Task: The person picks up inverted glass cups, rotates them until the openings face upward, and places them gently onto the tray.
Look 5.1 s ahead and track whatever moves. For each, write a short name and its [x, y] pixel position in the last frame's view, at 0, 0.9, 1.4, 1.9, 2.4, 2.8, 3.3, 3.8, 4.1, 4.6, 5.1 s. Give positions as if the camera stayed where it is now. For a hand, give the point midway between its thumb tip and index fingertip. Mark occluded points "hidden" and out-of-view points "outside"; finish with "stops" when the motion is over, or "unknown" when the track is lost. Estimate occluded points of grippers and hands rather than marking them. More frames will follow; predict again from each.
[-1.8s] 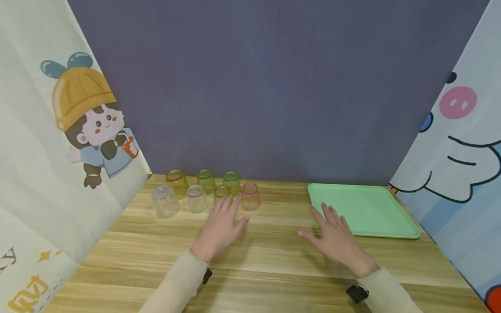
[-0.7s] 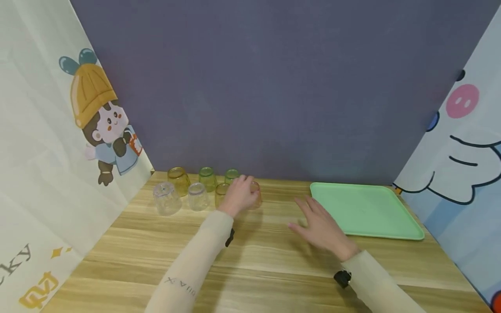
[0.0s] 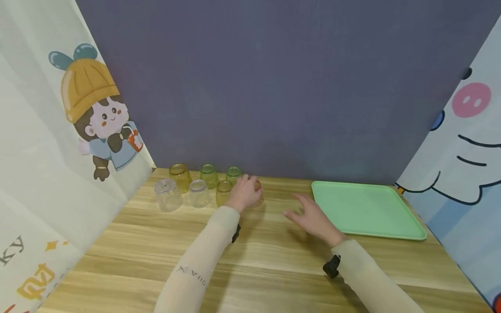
pink glass cup: [257, 194] [257, 198] [259, 199] [263, 197] [269, 199] [267, 208] [268, 210] [268, 213] [270, 215] [273, 221] [279, 231]
left hand: [262, 184] [261, 187] [258, 188] [261, 187] [263, 187] [259, 196] [260, 199] [260, 203] [258, 205] [249, 203] [236, 192]
right hand: [291, 203] [290, 203] [285, 204] [285, 201] [286, 198] [284, 204] [282, 205] [282, 207] [283, 209] [285, 215] [284, 226]

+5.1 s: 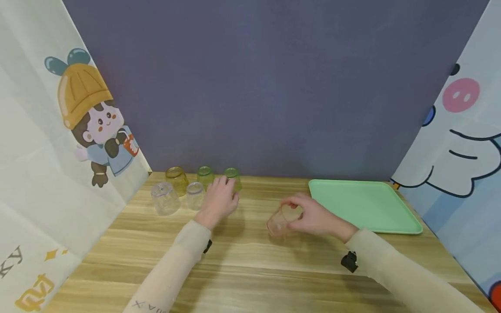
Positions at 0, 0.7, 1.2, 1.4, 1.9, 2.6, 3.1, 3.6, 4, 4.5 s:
pink glass cup: [283, 220] [295, 223] [306, 218] [310, 215] [322, 210] [341, 206] [354, 203] [366, 199] [377, 197] [390, 197]
right hand: [287, 216] [295, 218] [307, 213] [310, 211] [322, 205] [340, 201] [355, 198] [368, 191] [379, 190] [393, 189]

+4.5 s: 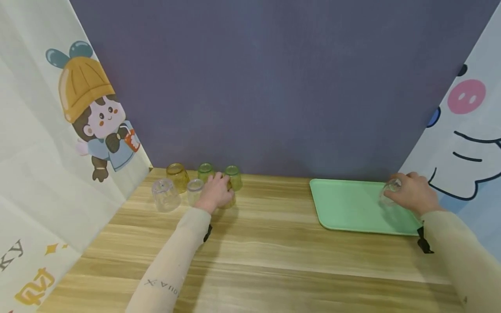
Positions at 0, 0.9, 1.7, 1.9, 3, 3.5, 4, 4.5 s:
slim yellow glass cup: [227, 196] [227, 195] [226, 196] [226, 196] [230, 197] [236, 196] [240, 200] [243, 203]
right hand: [393, 185] [398, 186] [399, 188] [393, 189] [344, 196] [327, 200] [317, 202] [309, 202]

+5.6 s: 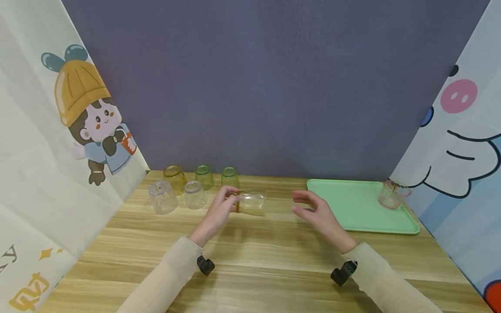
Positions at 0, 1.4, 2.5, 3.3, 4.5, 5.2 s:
slim yellow glass cup: [250, 204] [265, 209] [271, 211] [279, 211] [308, 213] [321, 214]
left hand: [241, 195] [254, 201] [259, 204] [259, 199] [247, 184] [237, 177]
right hand: [296, 201] [285, 206] [286, 206] [291, 206] [312, 210] [321, 210]

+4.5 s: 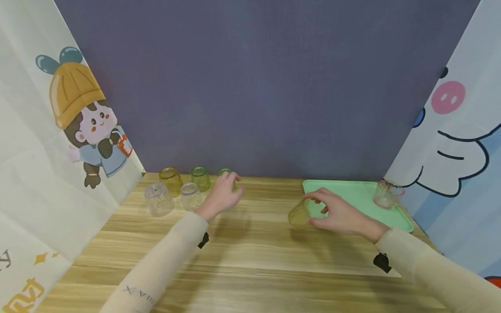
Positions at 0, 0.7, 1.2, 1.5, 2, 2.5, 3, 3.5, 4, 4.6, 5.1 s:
slim yellow glass cup: [304, 213] [317, 214] [323, 212] [327, 213] [331, 209] [337, 205] [339, 204] [340, 205] [342, 205] [348, 207] [351, 206]
left hand: [243, 185] [234, 179] [230, 173] [229, 172] [231, 169] [235, 171] [236, 173] [234, 174] stops
right hand: [307, 210] [317, 210] [324, 208] [328, 208] [333, 204] [337, 201] [339, 199] [340, 200] [343, 200] [348, 201] [352, 200]

